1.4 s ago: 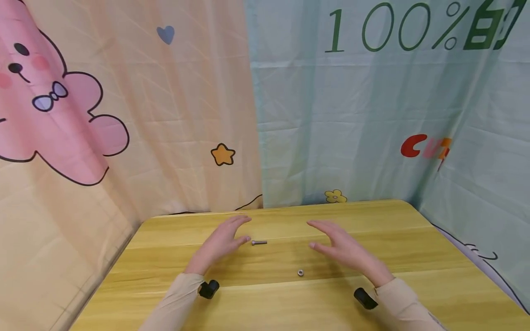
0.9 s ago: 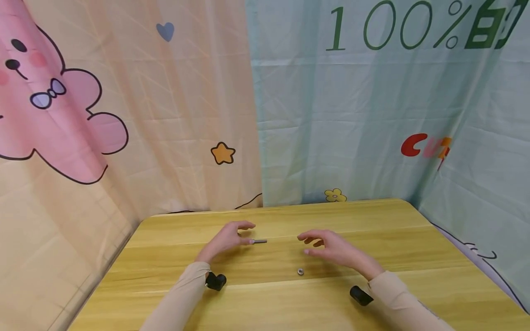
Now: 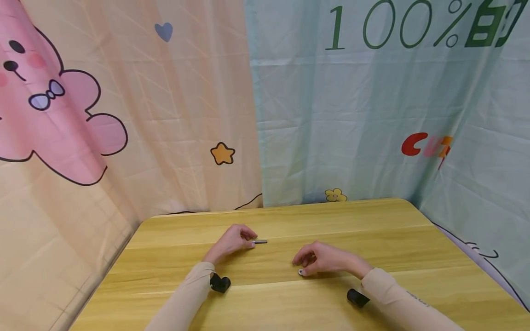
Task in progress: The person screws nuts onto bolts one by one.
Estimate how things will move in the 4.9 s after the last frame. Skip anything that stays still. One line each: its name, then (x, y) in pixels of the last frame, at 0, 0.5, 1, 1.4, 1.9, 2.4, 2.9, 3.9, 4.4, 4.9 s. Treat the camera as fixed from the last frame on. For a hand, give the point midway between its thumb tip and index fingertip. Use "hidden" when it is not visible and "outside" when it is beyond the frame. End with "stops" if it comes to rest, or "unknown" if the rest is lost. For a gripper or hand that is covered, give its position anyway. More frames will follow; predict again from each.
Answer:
silver metal bolt: (260, 242) (261, 241) (261, 242) (260, 242) (260, 239) (260, 235) (262, 233) (264, 228) stops
small silver hex nut: (301, 272) (301, 272) (300, 271) (300, 271) (300, 271) (300, 271) (300, 270) (300, 255) (297, 244) (298, 231)
left hand: (254, 243) (254, 244) (254, 244) (254, 244) (254, 242) (253, 239) (254, 236) (257, 231) stops
right hand: (296, 271) (298, 274) (298, 275) (298, 276) (298, 276) (298, 276) (298, 275) (297, 259) (294, 247) (294, 234)

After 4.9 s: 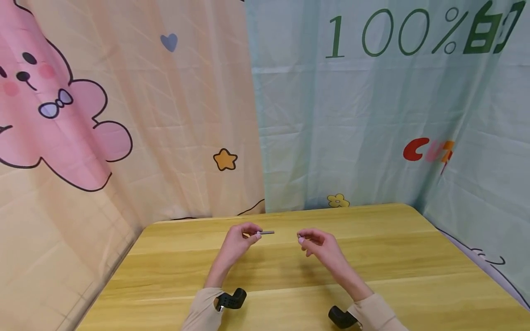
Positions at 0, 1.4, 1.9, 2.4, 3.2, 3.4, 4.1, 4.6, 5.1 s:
silver metal bolt: (267, 233) (264, 231) (267, 232) (269, 231) (275, 231) stops
small silver hex nut: (300, 236) (296, 231) (294, 230) (290, 230) (286, 231) stops
left hand: (259, 235) (257, 235) (260, 235) (262, 234) (267, 235) stops
right hand: (296, 239) (294, 234) (292, 233) (288, 233) (283, 233) stops

